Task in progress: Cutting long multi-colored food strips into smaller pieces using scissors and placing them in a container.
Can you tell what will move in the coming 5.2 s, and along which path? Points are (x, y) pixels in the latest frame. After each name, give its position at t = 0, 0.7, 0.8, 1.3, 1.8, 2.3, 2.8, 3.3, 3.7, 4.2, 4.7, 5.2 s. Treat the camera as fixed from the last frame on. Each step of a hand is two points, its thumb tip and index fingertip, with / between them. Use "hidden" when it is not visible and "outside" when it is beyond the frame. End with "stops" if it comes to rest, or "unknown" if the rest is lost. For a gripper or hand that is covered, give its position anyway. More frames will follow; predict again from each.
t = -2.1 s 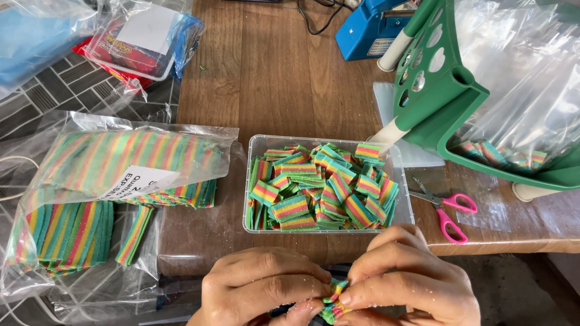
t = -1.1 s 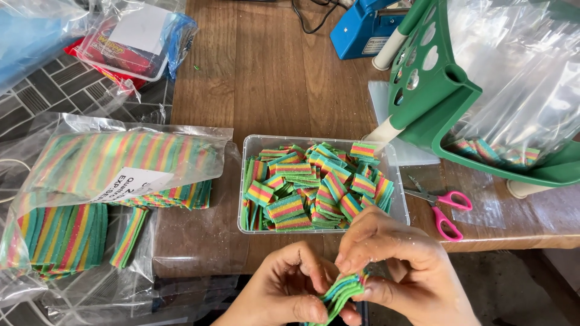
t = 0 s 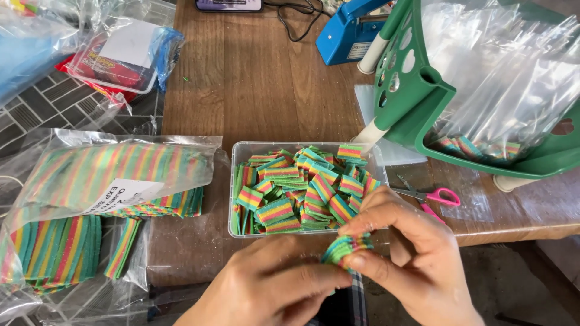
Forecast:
pink-handled scissors: (428, 198) (429, 206) (428, 209) (462, 208) (373, 247) (374, 246) (371, 242) (374, 243) (377, 241) (382, 239) (430, 204) (347, 176)
stack of rainbow candy strips: (345, 248) (298, 216) (296, 213) (300, 200) (341, 219) (344, 223) (342, 219) (343, 219) (341, 219) (347, 220) hidden hidden
left hand: (327, 281)/(346, 274) (293, 235)/(306, 197) (291, 229)/(306, 192) (290, 217)/(307, 183) (330, 238)/(357, 206) (334, 240)/(360, 211) (335, 238)/(361, 207) (330, 236)/(364, 207) (329, 233)/(362, 206) (329, 235)/(371, 208) (313, 193)/(330, 195) (317, 200)/(321, 207)
right hand: (350, 254)/(348, 233) (439, 226)/(445, 205) (437, 231)/(446, 209) (465, 240)/(479, 206) (383, 313)/(366, 229) (388, 312)/(367, 228) (381, 306)/(376, 246) (383, 303)/(379, 251) (374, 286)/(415, 254) (373, 265)/(426, 257) (414, 245)/(430, 211) (356, 194)/(356, 168)

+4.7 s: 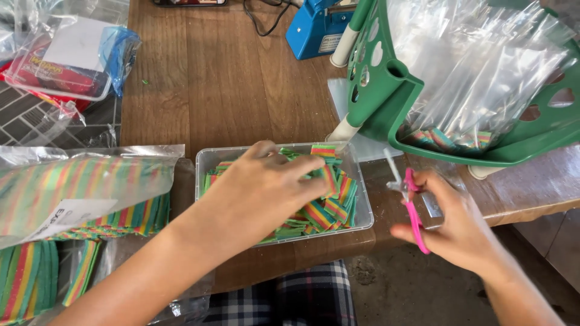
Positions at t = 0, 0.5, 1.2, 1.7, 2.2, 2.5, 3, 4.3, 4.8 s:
pink-handled scissors: (407, 193) (324, 171) (376, 161) (396, 156) (355, 161) (377, 171) (421, 197) (392, 192) (392, 192)
bunch of rainbow candy strips: (82, 272) (82, 272) (82, 272) (82, 272) (82, 272) (82, 272) (89, 260) (275, 303) (268, 305)
left hand: (289, 192)/(306, 192) (293, 198)/(298, 205) (285, 199)/(293, 175) (290, 178)/(308, 163) (301, 178)/(304, 157) (231, 231)/(234, 212) (94, 279)/(80, 257) (270, 303)/(281, 288) (251, 274)/(251, 267)
right hand: (394, 234)/(407, 200) (334, 188)/(332, 163) (340, 175)/(354, 161) (360, 174)/(371, 163) (338, 176)/(351, 160) (369, 211)/(381, 154) (425, 216)/(431, 193) (286, 286)/(287, 286) (322, 321)/(314, 318)

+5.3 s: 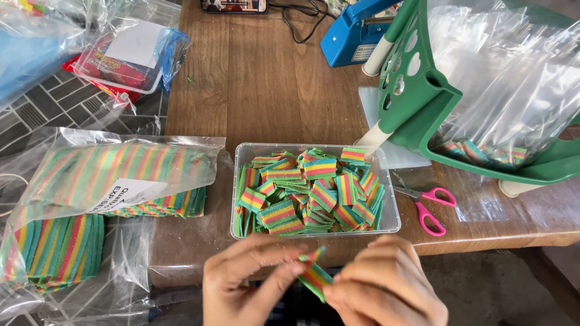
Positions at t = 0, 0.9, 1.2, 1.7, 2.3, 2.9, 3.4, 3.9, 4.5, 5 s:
bunch of rainbow candy strips: (314, 274) (318, 284) (319, 284) (323, 281) (306, 289) (311, 281) (315, 282) (280, 289) (270, 290) (294, 288)
few rainbow candy strips: hidden hidden hidden hidden hidden hidden hidden (192, 250) (164, 251) (164, 251)
left hand: (302, 265)/(304, 250) (313, 279)/(318, 277) (314, 281)/(319, 279) (328, 295)/(319, 285) (307, 290)/(302, 284) (119, 249)/(81, 215) (82, 256)/(87, 223) (184, 261)/(180, 223) (248, 283)/(266, 249) (280, 290)/(289, 249)
right hand: (324, 286)/(331, 294) (318, 276)/(330, 276) (322, 277)/(331, 277) (325, 278)/(332, 272) (308, 285)/(309, 281) (322, 284)/(328, 277) (324, 283)/(330, 279) (288, 293)/(294, 287) (272, 284)/(275, 276) (298, 283)/(299, 276)

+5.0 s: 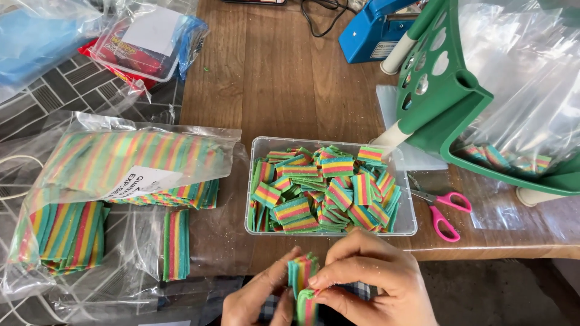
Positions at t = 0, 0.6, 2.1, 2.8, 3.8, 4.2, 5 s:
bunch of rainbow candy strips: (304, 290) (308, 292) (309, 299) (300, 301) (317, 306) (314, 302) (303, 303)
left hand: (289, 291)/(300, 250) (295, 294)/(313, 264) (307, 312)/(313, 283) (285, 289)/(299, 272) (301, 303)/(316, 288) (301, 304)/(314, 285) (305, 302)/(310, 282)
right hand: (312, 286)/(313, 280) (312, 278)/(315, 270) (315, 300)/(324, 287) (335, 322)/(325, 323) (322, 302)/(326, 273) (316, 301)/(325, 288) (315, 309)/(315, 309)

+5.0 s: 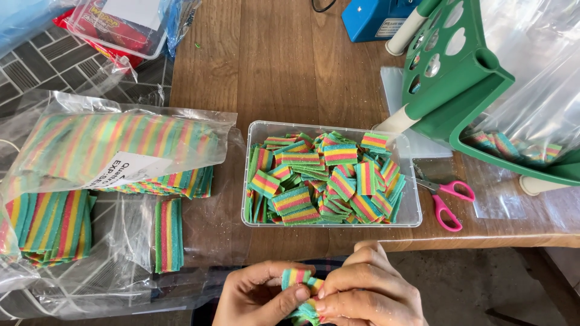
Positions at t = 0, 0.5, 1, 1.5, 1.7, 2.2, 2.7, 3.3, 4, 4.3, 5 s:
pink-handled scissors: (440, 192) (440, 192) (440, 192) (440, 192) (440, 192) (440, 192) (440, 192) (440, 192) (440, 192) (440, 192) (451, 209)
bunch of rainbow candy strips: (304, 294) (308, 298) (316, 296) (324, 293) (318, 297) (308, 266) (348, 288) (350, 283) (352, 226) (315, 212) (317, 211)
left hand: (305, 291)/(310, 272) (296, 294)/(298, 259) (303, 288)/(299, 253) (300, 289)/(308, 241) (290, 289)/(293, 235) (131, 234)/(95, 206) (327, 316)/(309, 296) (335, 304)/(316, 278) (337, 259)/(370, 251) (317, 235)/(328, 199) (312, 233)/(328, 194)
right hand: (318, 303)/(318, 303) (321, 300)/(327, 291) (326, 296)/(330, 262) (338, 300)/(333, 285) (333, 299)/(331, 285) (344, 261)/(339, 243) (371, 287)/(360, 265) (379, 274)/(365, 251) (366, 226)/(364, 211) (450, 197)/(449, 173) (459, 233)/(468, 210)

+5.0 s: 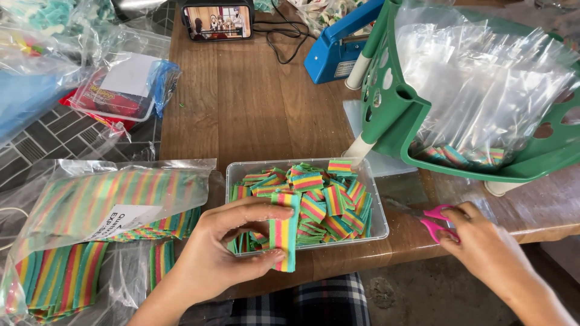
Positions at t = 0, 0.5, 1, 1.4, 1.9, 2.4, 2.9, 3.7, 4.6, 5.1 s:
pink-handled scissors: (426, 217) (384, 250) (348, 239) (343, 239) (355, 243) (407, 204) (396, 216) stops
bunch of rainbow candy strips: (284, 231) (310, 219) (313, 224) (314, 228) (317, 237) (291, 170) hidden hidden hidden hidden
few rainbow candy strips: (161, 264) (161, 264) (161, 264) (161, 264) (161, 264) (161, 264) (161, 264) (161, 264) (174, 272) (262, 296)
left hand: (283, 252)/(290, 215) (302, 241)/(319, 210) (311, 243)/(327, 209) (310, 245)/(329, 213) (310, 246)/(336, 223) (258, 200)/(296, 182) (245, 213)/(263, 186) (246, 189)/(263, 173) (183, 274)/(174, 258) (257, 307)/(259, 279)
right hand: (439, 239)/(444, 216) (397, 306)/(385, 242) (364, 289)/(366, 244) (366, 294)/(361, 245) (363, 282)/(406, 255) (421, 235)/(425, 221) (426, 203)/(420, 191) (347, 198)/(339, 174) (261, 268)/(253, 264) (267, 281)/(261, 272)

